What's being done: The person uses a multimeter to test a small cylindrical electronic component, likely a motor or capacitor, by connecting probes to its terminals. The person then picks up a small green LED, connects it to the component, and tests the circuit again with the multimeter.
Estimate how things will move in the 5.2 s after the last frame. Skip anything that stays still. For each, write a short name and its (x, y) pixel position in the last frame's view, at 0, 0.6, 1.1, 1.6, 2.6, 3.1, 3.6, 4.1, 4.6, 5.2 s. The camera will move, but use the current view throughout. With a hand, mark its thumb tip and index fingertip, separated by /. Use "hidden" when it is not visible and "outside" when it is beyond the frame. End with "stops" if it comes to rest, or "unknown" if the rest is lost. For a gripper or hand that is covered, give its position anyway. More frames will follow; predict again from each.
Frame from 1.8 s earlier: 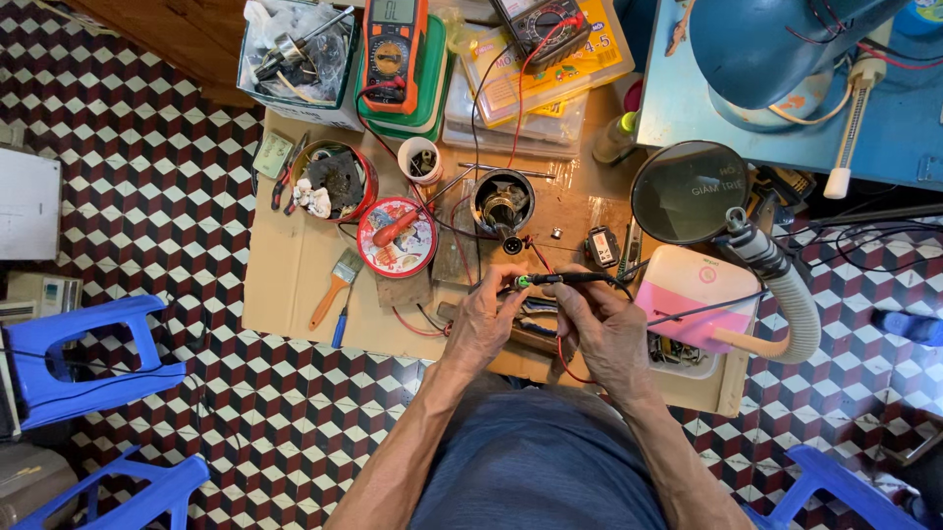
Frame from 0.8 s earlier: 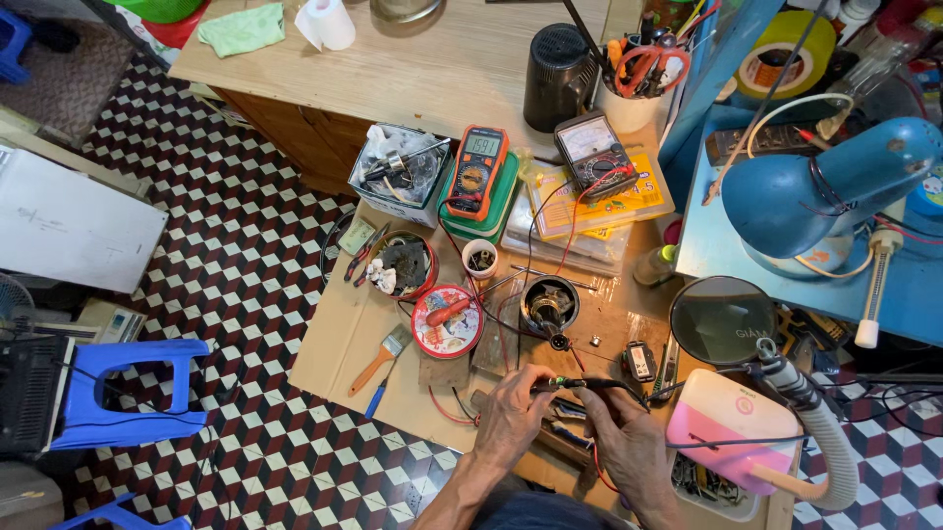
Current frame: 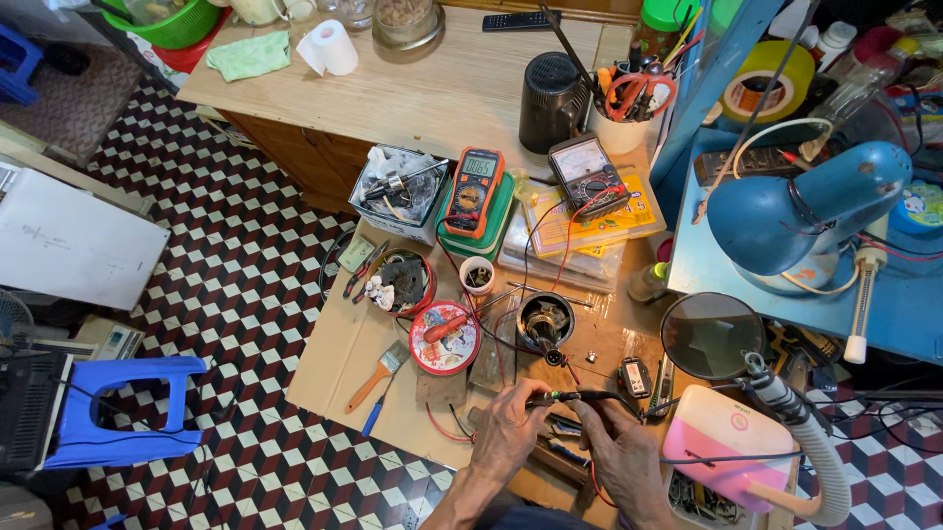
green-tipped cable connector: (547, 397) (531, 375) (429, 220) (447, 203) (431, 227) (521, 390) (538, 397) (541, 400) (540, 393) (542, 393)
black test probe: (586, 395) (595, 395) (626, 407) (618, 397) (617, 405) (615, 397) (597, 408) (586, 409) (587, 396) (589, 398)
red test lead: (594, 478) (571, 461) (568, 438) (563, 423) (562, 432) (567, 442) (568, 474) stops
left hand: (547, 410)/(542, 389) (520, 385)/(518, 371) (445, 215)/(440, 209) (463, 200)/(454, 193) (444, 224)/(432, 219) (520, 403)/(514, 386) (539, 405)/(538, 387) (539, 411)/(540, 392) (537, 401)/(536, 384) (540, 401)/(539, 382)
right hand: (581, 411)/(574, 403) (588, 406)/(584, 390) (615, 417)/(607, 406) (606, 404)/(598, 398) (602, 408)/(594, 403) (601, 403)/(586, 403) (582, 417)/(572, 414) (574, 417)/(569, 411) (574, 410)/(565, 409) (582, 410)/(572, 414)

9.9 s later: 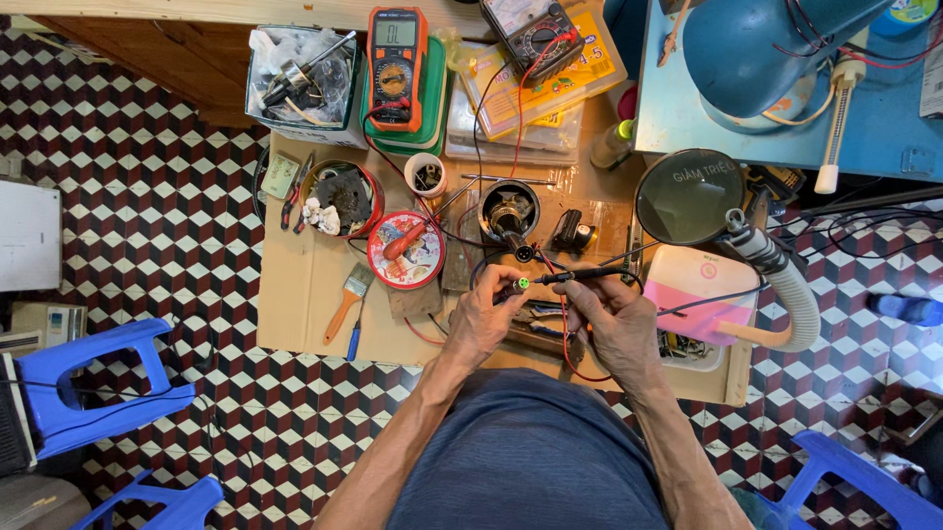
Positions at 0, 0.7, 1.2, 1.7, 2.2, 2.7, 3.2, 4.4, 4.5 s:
black test probe: (584, 274) (570, 271) (568, 262) (569, 267) (570, 267) (566, 266) stops
right hand: (570, 289)/(560, 288) (561, 290)/(556, 284) (555, 282)/(551, 278) (555, 285)/(550, 282) (556, 282)/(549, 282) (551, 282)/(544, 280) (553, 284)/(545, 280) stops

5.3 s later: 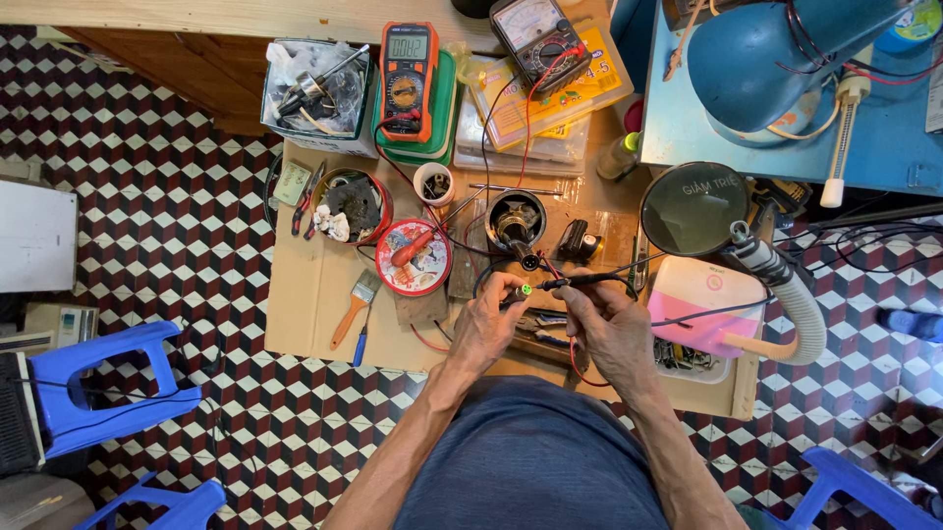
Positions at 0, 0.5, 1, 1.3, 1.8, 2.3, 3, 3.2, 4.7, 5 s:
green-tipped cable connector: (523, 291) (522, 293) (523, 295) (525, 294) (524, 296) (532, 296) (539, 316) (539, 309) stops
black test probe: (581, 280) (578, 281) (574, 281) (571, 281) (571, 281) (578, 277) (567, 283) (561, 276) stops
red test lead: (573, 362) (573, 364) (571, 365) (572, 365) (572, 364) (572, 363) (579, 369) (561, 369) (573, 291) (573, 291)
left hand: (526, 298)/(518, 284) (526, 301)/(519, 285) (527, 301)/(520, 287) (524, 303)/(519, 288) (524, 305)/(518, 288) (532, 309)/(542, 288) (541, 327)/(548, 307) (546, 318)/(554, 300) (555, 307)/(552, 295) (550, 311)/(550, 294)
right hand: (567, 295)/(558, 294) (564, 296)/(555, 295) (559, 297)/(551, 296) (557, 298)/(551, 296) (557, 297)/(552, 296) (565, 295)/(559, 296) (572, 303)/(563, 290) (579, 308)/(566, 300) (560, 333)/(555, 312) (555, 328)/(550, 309)

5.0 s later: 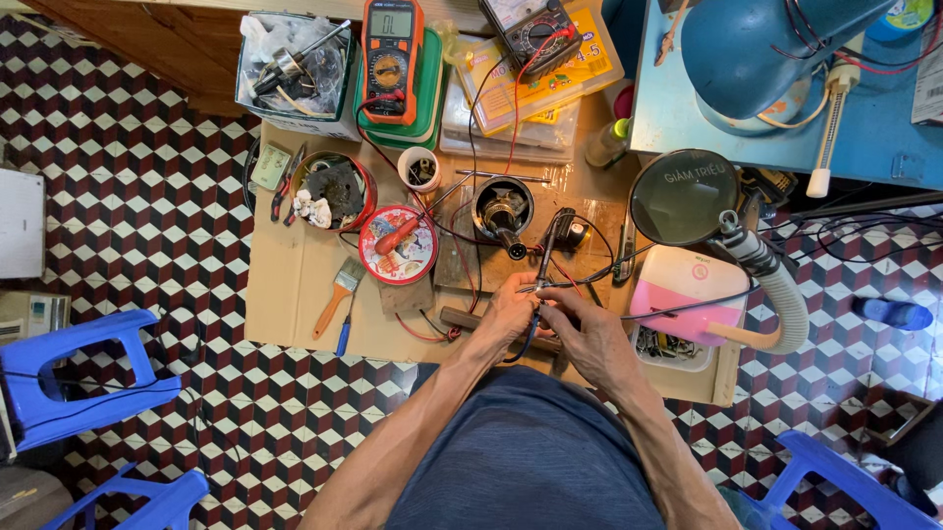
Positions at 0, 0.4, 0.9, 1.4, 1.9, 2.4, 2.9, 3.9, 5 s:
green-tipped cable connector: (529, 289) (528, 287) (530, 283) (532, 281) (531, 280) (531, 275) (526, 285) (518, 304) (515, 280)
black test probe: (545, 259) (544, 258) (546, 248) (549, 243) (547, 244) (548, 240) (535, 250) (573, 277) (560, 289)
red test lead: (563, 275) (562, 274) (562, 266) (563, 264) (564, 265) (565, 262) (562, 267) (544, 257) (544, 257)
left hand: (539, 296)/(538, 279) (537, 298)/(539, 280) (541, 291)/(540, 273) (538, 294)/(540, 273) (538, 295)/(542, 274) (537, 290)/(541, 268) (529, 290)/(524, 270) (513, 315)/(518, 302) (513, 292)/(520, 277)
right hand: (545, 313)/(539, 294) (546, 308)/(536, 293) (546, 299)/(539, 287) (553, 301)/(543, 289) (551, 297)/(542, 288) (551, 292)/(542, 284) (594, 276)/(588, 270) (537, 285)/(533, 280) (553, 304)/(564, 295)

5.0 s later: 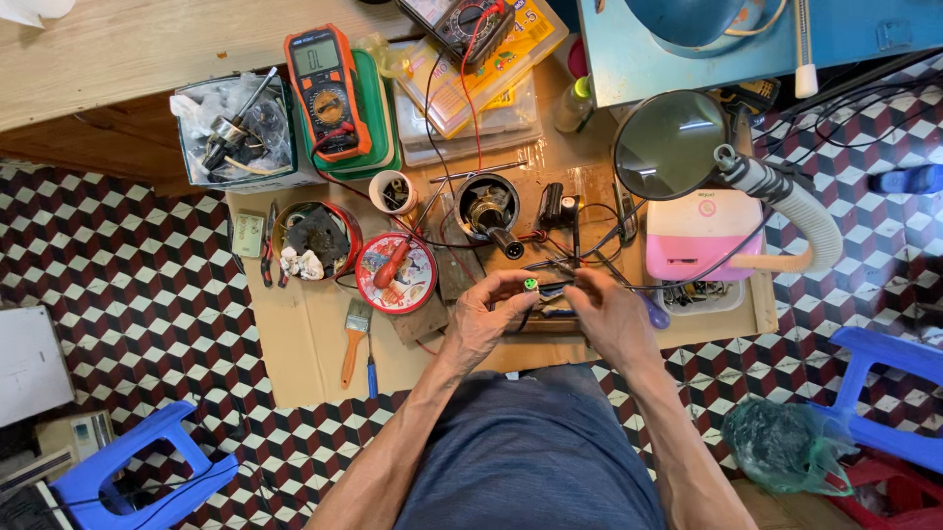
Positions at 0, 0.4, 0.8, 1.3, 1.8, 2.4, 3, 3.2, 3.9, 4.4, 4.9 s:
green-tipped cable connector: (530, 284) (528, 281) (530, 285) (520, 291) (523, 288) (525, 289) (524, 289) (523, 287) (528, 301) (524, 307) (525, 311)
left hand: (531, 297)/(534, 278) (528, 295)/(531, 276) (461, 281)/(490, 309) (506, 287)/(519, 285) (507, 281)/(521, 278) (509, 281)/(523, 277) (505, 280)/(521, 279) (505, 279)/(519, 278) (511, 296)/(525, 293) (505, 301)/(516, 296) (509, 306)/(525, 300)
right hand: (575, 295)/(584, 281) (535, 306)/(532, 280) (533, 308)/(532, 284) (530, 314)/(530, 287) (527, 310)/(529, 287) (528, 311)/(528, 288) (527, 311)/(526, 292) (526, 311)/(527, 290) (531, 322)/(530, 291) stops

